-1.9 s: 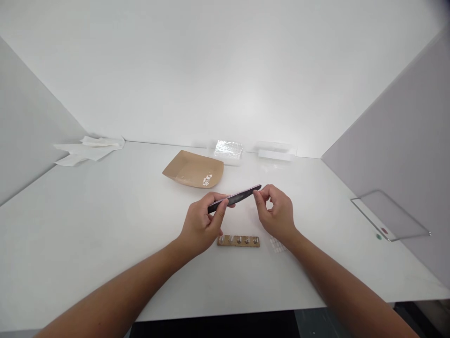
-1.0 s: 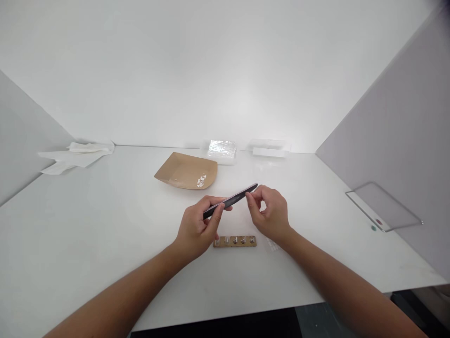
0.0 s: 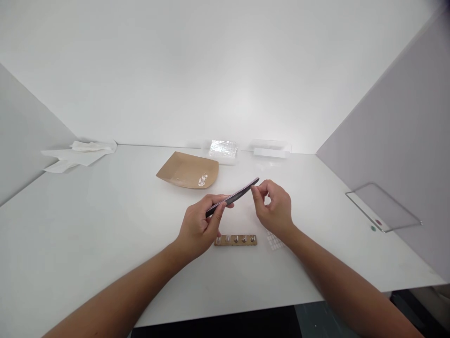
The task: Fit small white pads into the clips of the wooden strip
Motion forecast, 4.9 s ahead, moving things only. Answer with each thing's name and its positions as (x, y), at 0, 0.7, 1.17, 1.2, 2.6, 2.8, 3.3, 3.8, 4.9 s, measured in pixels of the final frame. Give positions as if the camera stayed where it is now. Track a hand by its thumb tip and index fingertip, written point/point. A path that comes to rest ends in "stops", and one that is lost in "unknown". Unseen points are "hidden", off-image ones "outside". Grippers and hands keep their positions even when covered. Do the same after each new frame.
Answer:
black nail file: (233, 197) (237, 200) (234, 198) (234, 198) (237, 201) (235, 201) (236, 198) (236, 200) (223, 203)
right hand: (254, 191)/(260, 203) (240, 204)/(245, 216) (248, 199)/(253, 211) (248, 199)/(254, 211) (248, 201)/(252, 213) (248, 199)/(252, 212) (250, 196)/(253, 208) (254, 194)/(257, 206) (241, 212)/(253, 226)

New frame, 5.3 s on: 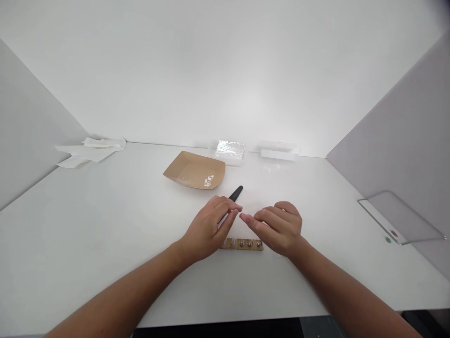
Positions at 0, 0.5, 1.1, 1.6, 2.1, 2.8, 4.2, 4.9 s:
left hand: (234, 213)/(242, 213) (244, 218)/(247, 218) (247, 222)/(235, 207) (227, 207)/(226, 195) (223, 239)/(231, 233) (231, 239)/(229, 248) (242, 252)/(243, 247) (241, 239)/(237, 248)
right hand: (248, 214)/(258, 228) (244, 219)/(253, 226) (240, 229)/(244, 220) (242, 238)/(245, 225) (240, 253)/(244, 239) (239, 256)/(245, 241) (254, 207)/(251, 208) (263, 200)/(261, 202)

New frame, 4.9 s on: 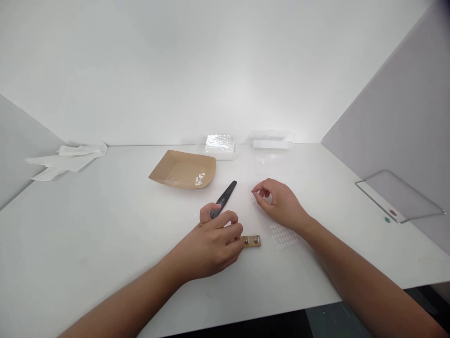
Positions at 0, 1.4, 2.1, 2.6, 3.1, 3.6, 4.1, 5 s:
black nail file: (222, 201) (221, 205) (221, 202) (220, 202) (225, 203) (228, 198) (234, 207) (232, 205)
left hand: (236, 239)/(232, 249) (221, 214)/(228, 202) (217, 211)/(216, 210) (216, 211)/(213, 211) (212, 209)/(213, 210) (219, 207)/(226, 202) (227, 215)/(234, 209) (227, 211)/(227, 207)
right hand: (258, 195)/(255, 197) (254, 204)/(249, 206) (258, 197)/(259, 201) (250, 202)/(246, 200) (251, 203)/(254, 206) (250, 201)/(256, 208) (255, 195)/(261, 204) (255, 194)/(262, 201)

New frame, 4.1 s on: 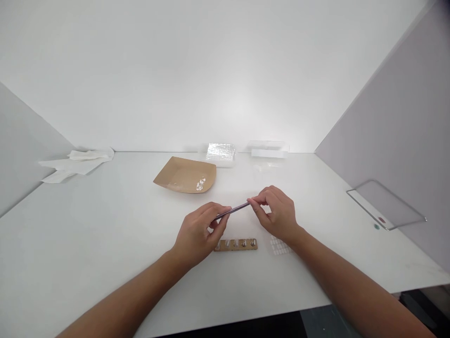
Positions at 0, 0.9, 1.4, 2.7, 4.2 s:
black nail file: (233, 210) (230, 208) (230, 207) (215, 204) (217, 202)
left hand: (225, 218)/(232, 212) (225, 213)/(226, 210) (225, 212)/(225, 208) (205, 209)/(216, 183) (208, 206)/(221, 200)
right hand: (253, 199)/(258, 208) (252, 199)/(258, 205) (253, 198)/(260, 205) (245, 244)/(244, 243) (246, 238)/(247, 240)

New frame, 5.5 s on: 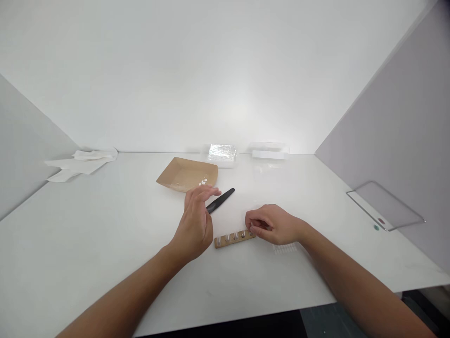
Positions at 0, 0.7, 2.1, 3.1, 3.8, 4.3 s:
left hand: (204, 212)/(218, 193) (209, 213)/(221, 203) (220, 219)/(235, 208) (221, 221)/(232, 208) (219, 220)/(232, 209) (213, 223)/(235, 204)
right hand: (255, 231)/(255, 234) (253, 227)/(253, 235) (243, 234)/(243, 232) (243, 229)/(245, 233) (245, 230)/(244, 232) (245, 235)/(246, 234)

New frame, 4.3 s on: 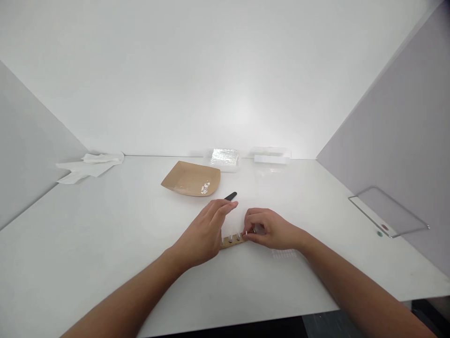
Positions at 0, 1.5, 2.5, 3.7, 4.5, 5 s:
left hand: (216, 225)/(238, 207) (243, 237)/(244, 232) (243, 233)/(244, 235) (238, 227)/(244, 223) (233, 229)/(238, 231) (234, 231)/(239, 228)

